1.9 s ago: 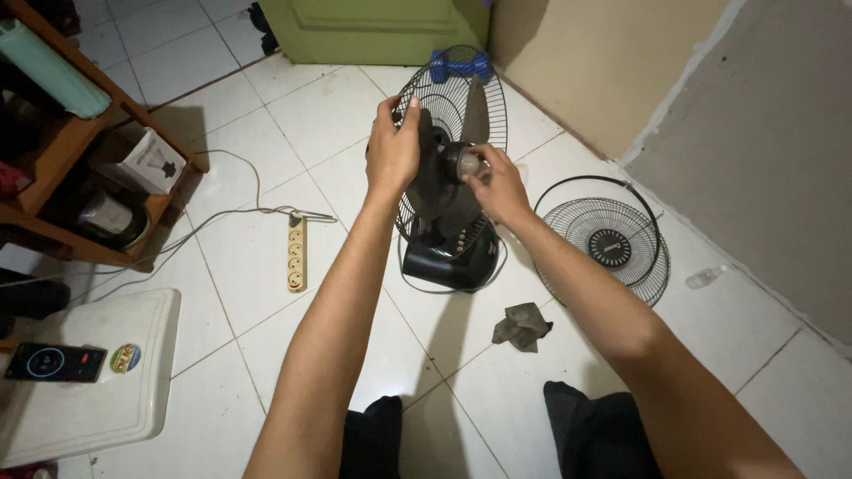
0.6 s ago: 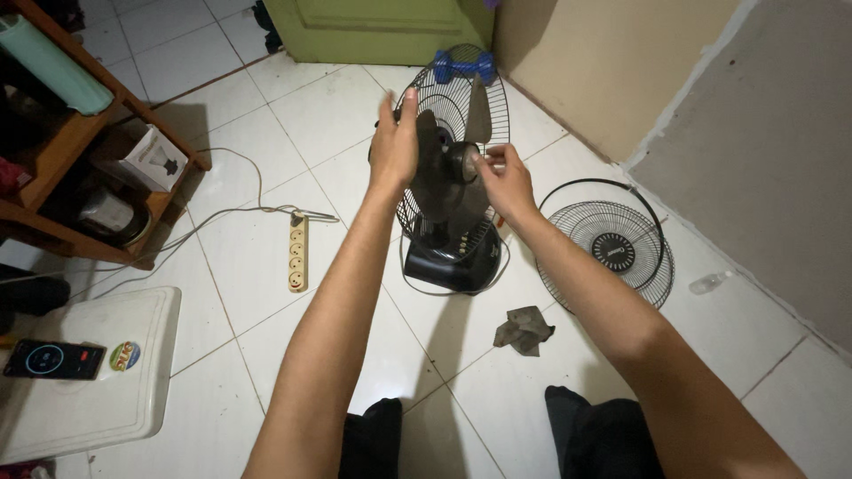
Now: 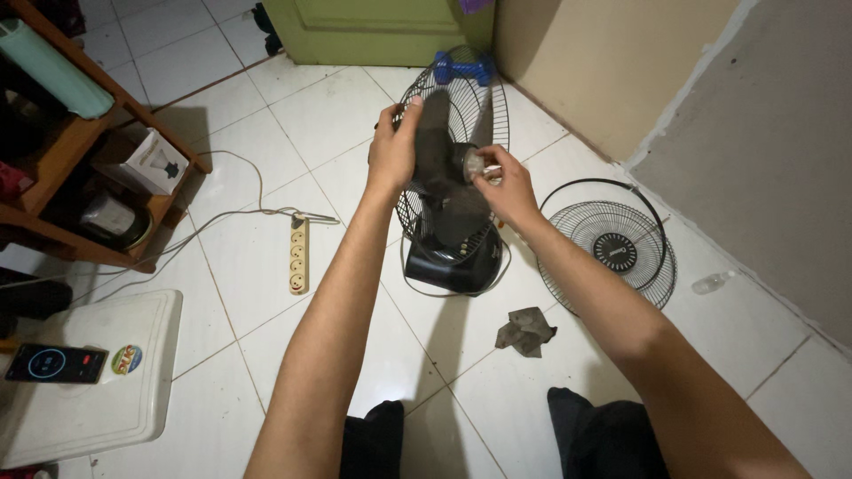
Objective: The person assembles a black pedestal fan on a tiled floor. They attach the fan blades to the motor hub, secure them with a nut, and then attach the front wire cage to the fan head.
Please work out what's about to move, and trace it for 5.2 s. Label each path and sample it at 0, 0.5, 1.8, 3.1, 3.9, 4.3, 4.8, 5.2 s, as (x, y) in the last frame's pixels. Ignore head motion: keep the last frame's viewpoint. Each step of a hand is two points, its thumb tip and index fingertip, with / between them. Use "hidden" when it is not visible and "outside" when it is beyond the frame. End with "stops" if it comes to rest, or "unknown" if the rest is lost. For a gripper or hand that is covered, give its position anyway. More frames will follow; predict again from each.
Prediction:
left hand: (415, 103)/(399, 106) (430, 132)/(431, 96) (441, 127)/(439, 91) (450, 111)/(440, 90) (450, 110)/(446, 94) (441, 115)/(440, 100) (428, 120)/(432, 113) (428, 120)/(430, 113)
right hand: (474, 177)/(476, 156) (469, 176)/(480, 155) (474, 170)/(480, 163) (474, 176)/(476, 159) (477, 162)/(479, 167) (469, 165)/(477, 164) (458, 170)/(470, 160) (469, 191)/(461, 167)

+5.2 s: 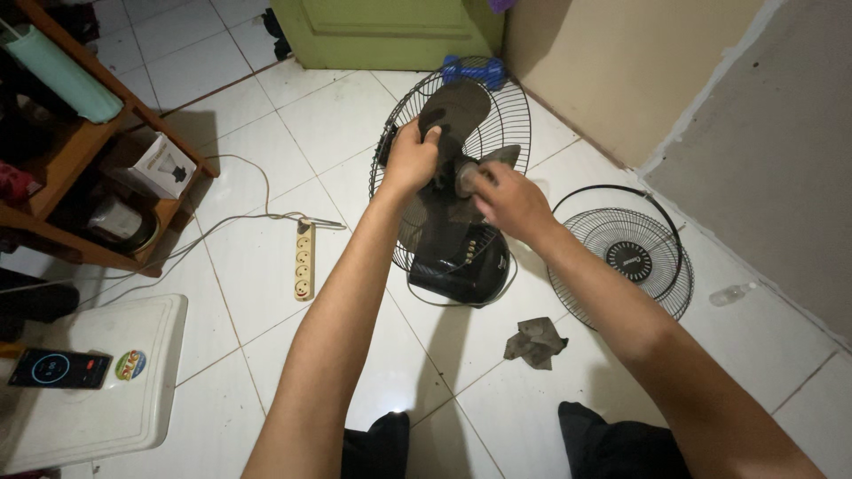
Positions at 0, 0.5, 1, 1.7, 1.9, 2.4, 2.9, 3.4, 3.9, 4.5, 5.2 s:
right hand: (478, 202)/(470, 178) (467, 178)/(479, 179) (474, 201)/(473, 183) (469, 200)/(476, 175) (485, 200)/(465, 183) (466, 178)/(481, 173) (468, 198)/(479, 168) (473, 202)/(473, 182) (467, 180)/(481, 179) (465, 189)/(480, 171) (467, 189)/(479, 176)

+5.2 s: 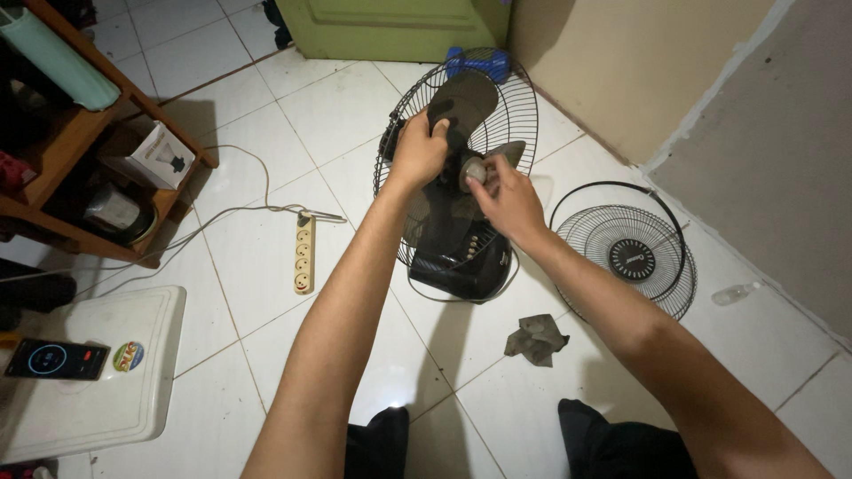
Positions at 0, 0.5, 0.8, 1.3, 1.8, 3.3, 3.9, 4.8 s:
dark three-blade fan propeller: (458, 164) (458, 164) (458, 162) (456, 164) (457, 164) (457, 163) (457, 163) (475, 174)
left hand: (444, 121)/(446, 111) (444, 119)/(442, 108) (444, 120)/(445, 109) (442, 120)/(443, 110) (442, 121)/(442, 108) (443, 120)/(445, 109) (443, 121)/(444, 109) (480, 120)/(472, 82)
right hand: (471, 183)/(483, 170) (470, 187)/(486, 167) (470, 184)/(482, 174) (469, 187)/(483, 163) (474, 199)/(478, 170) (468, 180)/(479, 172) (470, 184)/(478, 170) (501, 176)/(511, 156)

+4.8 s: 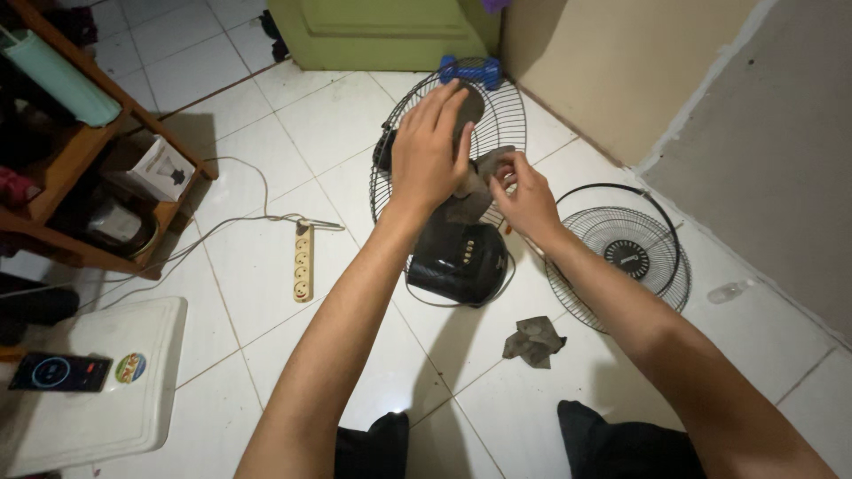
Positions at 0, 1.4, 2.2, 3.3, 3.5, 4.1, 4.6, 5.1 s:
front wire fan cage: (624, 261) (624, 261) (616, 278) (616, 278) (620, 274) (652, 239) (639, 256) (619, 251)
left hand: (467, 127)/(459, 91) (585, 258)/(579, 233) (562, 267)/(533, 255) (541, 262)/(534, 267) (533, 253)/(534, 265) (523, 210)/(545, 216) (544, 225)/(544, 223) (540, 230)/(532, 208)
right hand: (491, 182)/(500, 162) (669, 278)/(702, 268) (660, 298)/(680, 292) (670, 304)/(684, 299) (680, 295)/(694, 290) (788, 253)/(746, 240) (768, 251)/(743, 231) (705, 268)/(707, 254)

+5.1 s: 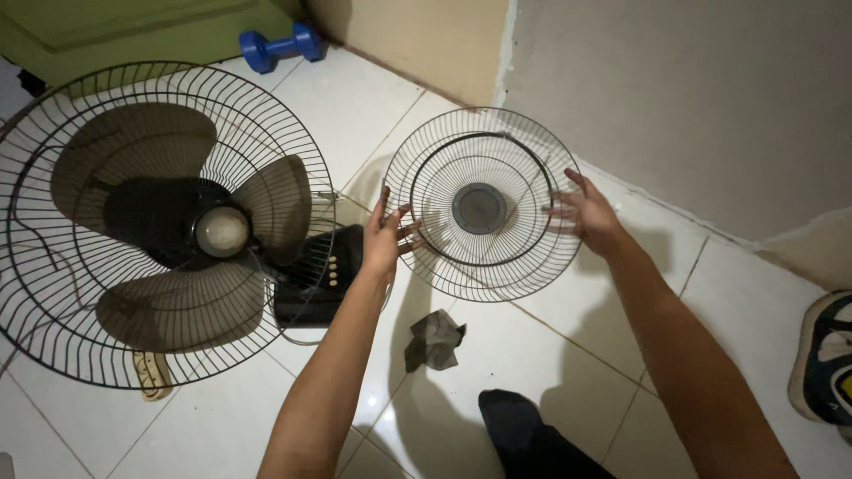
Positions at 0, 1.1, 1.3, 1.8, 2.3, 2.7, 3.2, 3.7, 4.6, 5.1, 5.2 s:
front wire fan cage: (481, 208) (538, 194) (539, 191) (540, 173) (488, 90) (398, 103) (417, 140) (428, 155) (410, 199) (395, 192) (388, 189)
black cage rim ring: (482, 200) (475, 206) (472, 200) (452, 206) (405, 129) (360, 97) (396, 133) (412, 169) (413, 181) (397, 179) (391, 179)
left hand: (396, 212)/(384, 189) (420, 237)/(409, 235) (414, 232)/(409, 225) (392, 234)/(384, 225) (306, 210)/(294, 189) (257, 233)/(239, 203) (288, 242)/(273, 210) (269, 221)/(283, 198) (285, 226)/(301, 209) (278, 223)/(289, 207) (271, 224)/(282, 209)
right hand: (569, 195)/(570, 178) (645, 190)/(627, 185) (648, 191)/(630, 187) (677, 169)/(650, 163) (696, 91)/(659, 80) (622, 79)/(583, 69) (613, 127)/(566, 126) (625, 132)/(576, 135) (564, 145)/(548, 134) (568, 129)/(531, 123) (560, 124)/(524, 117)

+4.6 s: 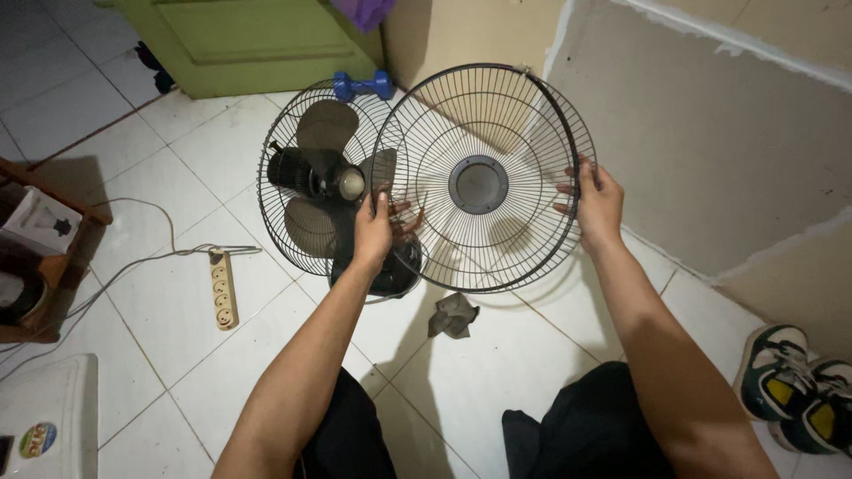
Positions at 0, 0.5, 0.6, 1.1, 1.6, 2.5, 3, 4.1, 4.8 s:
front wire fan cage: (479, 184) (467, 180) (463, 177) (451, 173) (442, 175) (446, 187) (449, 186) (451, 198) (444, 240)
black cage rim ring: (475, 178) (463, 177) (459, 176) (448, 172) (440, 180) (446, 184) (452, 183) (455, 194) (447, 241)
left hand: (381, 194)/(390, 188) (373, 194)/(379, 186) (369, 193)/(374, 187) (344, 189)/(367, 187) (328, 194)/(341, 180) (330, 192)/(351, 184) (337, 192)/(348, 183) (352, 187)/(343, 177) (368, 182)/(366, 170)
right hand: (585, 163)/(574, 158) (588, 155)/(562, 151) (584, 151)/(559, 146) (567, 142)/(548, 143) (566, 141)/(541, 148) (561, 154)/(550, 155) (565, 155)/(554, 156) (563, 158)/(557, 162) (525, 168)/(520, 169)

